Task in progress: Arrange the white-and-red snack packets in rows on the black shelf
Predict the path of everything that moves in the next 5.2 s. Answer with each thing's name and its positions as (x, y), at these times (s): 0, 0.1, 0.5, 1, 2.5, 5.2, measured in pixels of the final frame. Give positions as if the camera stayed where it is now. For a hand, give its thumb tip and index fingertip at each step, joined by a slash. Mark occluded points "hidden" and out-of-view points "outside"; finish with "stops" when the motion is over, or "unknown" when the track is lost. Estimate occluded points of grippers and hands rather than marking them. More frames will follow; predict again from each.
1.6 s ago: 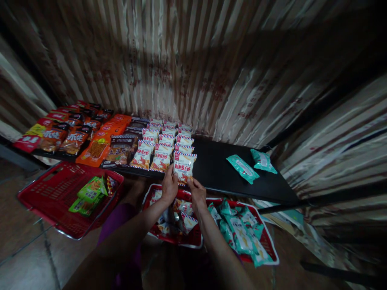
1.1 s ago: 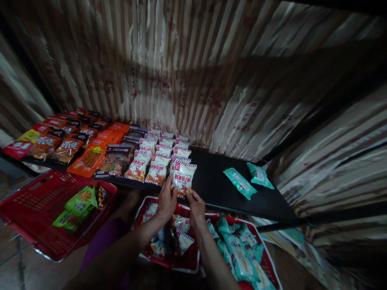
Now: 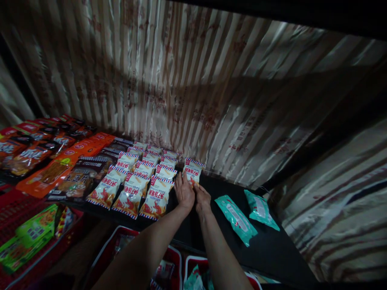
white-and-red snack packet: (192, 172) (191, 171) (185, 166) (184, 165) (184, 165) (178, 170)
left hand: (187, 184)/(185, 172) (188, 182)/(185, 171) (186, 178)/(183, 170) (184, 177)/(181, 169) (183, 178)/(180, 170) (140, 268)/(141, 259)
right hand: (193, 183)/(195, 183) (192, 181)/(193, 181) (188, 176)/(188, 176) (187, 174)/(188, 174) (189, 175)/(190, 174) (153, 264)/(150, 268)

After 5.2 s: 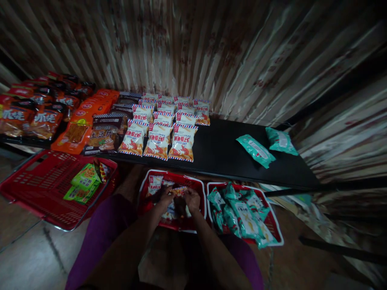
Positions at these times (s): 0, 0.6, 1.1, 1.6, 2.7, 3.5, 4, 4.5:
white-and-red snack packet: (178, 195) (190, 206) (197, 227) (208, 210) (201, 228) (210, 227) (197, 218) (204, 219)
left hand: (178, 192)/(176, 188) (184, 189)/(181, 193) (191, 197)/(189, 200) (196, 215)/(195, 201) (199, 195)/(194, 201) (211, 248)/(205, 232) (188, 215)/(190, 205) (194, 231)/(194, 218)
right hand: (186, 190)/(184, 192) (207, 194)/(206, 195) (218, 206)/(220, 207) unknown

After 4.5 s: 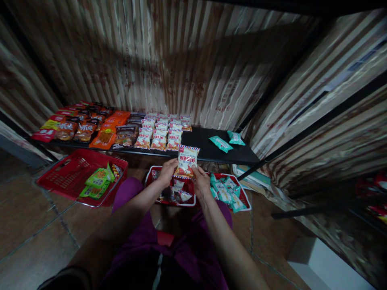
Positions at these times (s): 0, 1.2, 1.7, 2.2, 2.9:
left hand: (182, 162)/(183, 163) (182, 162)/(181, 163) (181, 165)/(180, 165) (179, 166)/(177, 164) (187, 159)/(183, 152)
right hand: (192, 166)/(193, 163) (191, 168)/(192, 167) (191, 169)/(192, 168) (191, 170)/(191, 167) (194, 174)/(191, 167)

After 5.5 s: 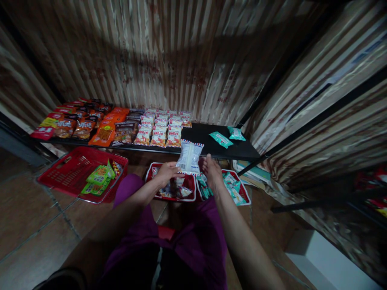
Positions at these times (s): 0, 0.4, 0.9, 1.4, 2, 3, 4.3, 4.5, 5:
white-and-red snack packet: (190, 157) (187, 155) (186, 156) (187, 157) (190, 159) (187, 166) (192, 166) (192, 165) (195, 151)
left hand: (183, 168)/(184, 167) (182, 165)/(182, 165) (182, 165)/(183, 164) (183, 169)/(186, 163) (190, 178)/(194, 170) (187, 162)/(186, 159) (186, 170)/(186, 170) (185, 168)/(186, 167) (188, 155)/(187, 156)
right hand: (206, 154)/(201, 159) (194, 168)/(195, 166) (196, 169)/(195, 155) (189, 173)/(192, 157) (192, 169)/(193, 160) (194, 169)/(191, 166) (197, 163)/(198, 165) (199, 161)/(198, 163) (200, 158)/(199, 158)

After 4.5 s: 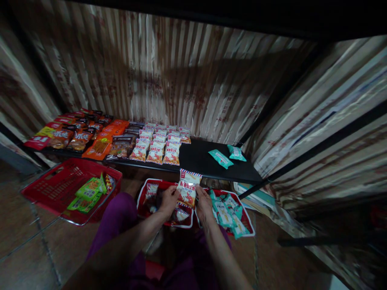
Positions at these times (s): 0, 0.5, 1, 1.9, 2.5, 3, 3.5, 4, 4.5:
white-and-red snack packet: (188, 188) (192, 172) (195, 159) (193, 138) (190, 137) stops
left hand: (180, 190)/(181, 190) (184, 176)/(183, 177) (188, 163)/(187, 163) (191, 147)/(188, 141) (189, 146)/(185, 140) (189, 147)/(185, 141) stops
right hand: (196, 185)/(195, 186) (196, 181)/(196, 179) (199, 165)/(199, 165) (196, 143)/(196, 143) (193, 143)/(193, 142) (192, 143)/(193, 141) (192, 139)/(194, 137) stops

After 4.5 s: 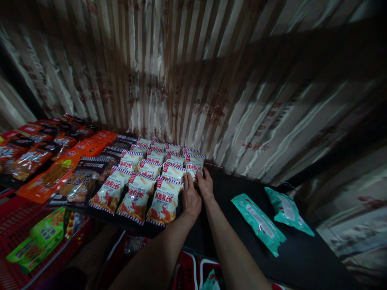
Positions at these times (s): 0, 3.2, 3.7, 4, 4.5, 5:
left hand: (192, 190)/(189, 174) (155, 190)/(162, 177) (161, 223)/(167, 200) (161, 220)/(168, 199) (161, 218)/(167, 196) (173, 188)/(169, 172)
right hand: (199, 171)/(203, 166) (193, 186)/(192, 177) unknown

